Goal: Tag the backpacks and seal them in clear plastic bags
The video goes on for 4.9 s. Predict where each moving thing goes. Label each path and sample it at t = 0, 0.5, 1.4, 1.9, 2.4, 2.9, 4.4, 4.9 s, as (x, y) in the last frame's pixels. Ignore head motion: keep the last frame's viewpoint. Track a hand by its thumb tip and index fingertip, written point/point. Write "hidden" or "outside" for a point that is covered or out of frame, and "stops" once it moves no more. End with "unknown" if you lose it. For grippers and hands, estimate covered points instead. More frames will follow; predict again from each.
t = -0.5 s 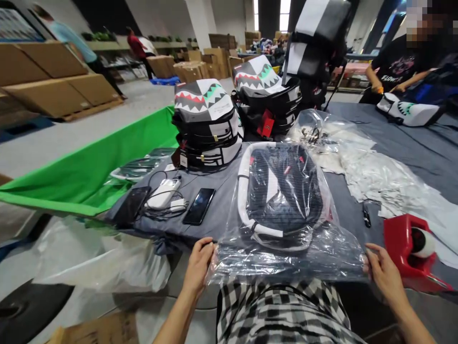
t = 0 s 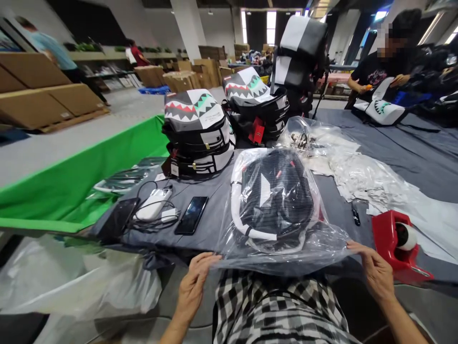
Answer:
backpack in clear plastic bag: (276, 201) (275, 198) (273, 197) (264, 191) (262, 192) (271, 193) (278, 195) (279, 196)
left hand: (207, 268)/(217, 262) (237, 234)/(230, 223) (280, 227)/(276, 235) (279, 233)/(273, 234) (279, 232)/(273, 234) (278, 225)/(274, 235) (250, 226)/(250, 229) (250, 225)/(248, 231)
right hand: (362, 250)/(352, 253) (346, 228)/(340, 235) (360, 233)/(358, 239) (426, 263)/(414, 268) (423, 283)/(417, 297) (294, 233)/(302, 234) (415, 263)/(422, 275) (419, 266)/(427, 277)

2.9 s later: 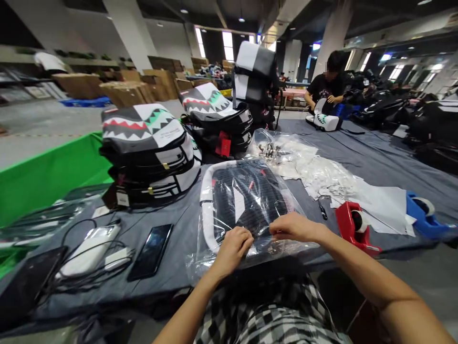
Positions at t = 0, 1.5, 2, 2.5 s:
left hand: (255, 237)/(252, 248) (225, 246)/(226, 249) (225, 245)/(224, 251) (225, 246)/(227, 249)
right hand: (270, 241)/(278, 240) (368, 240)/(375, 248) (371, 242)/(378, 249) (337, 254)/(345, 269)

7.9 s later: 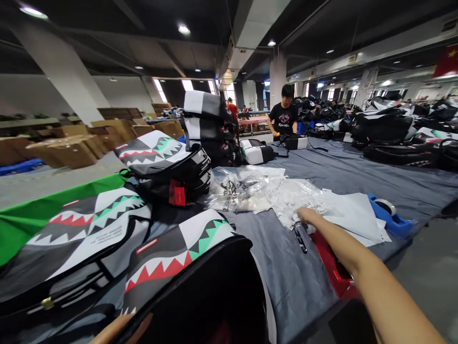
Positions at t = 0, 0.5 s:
right hand: (296, 219)/(298, 215) (305, 222)/(305, 225)

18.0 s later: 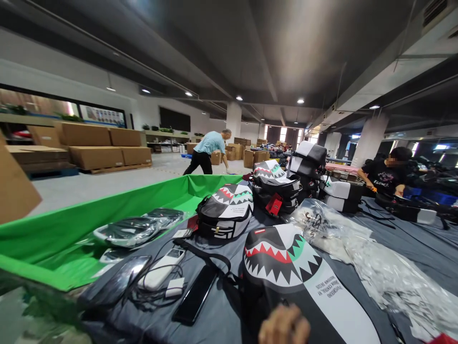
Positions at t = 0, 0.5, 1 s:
black and white shark-mouth backpack: hidden (327, 278) (299, 303)

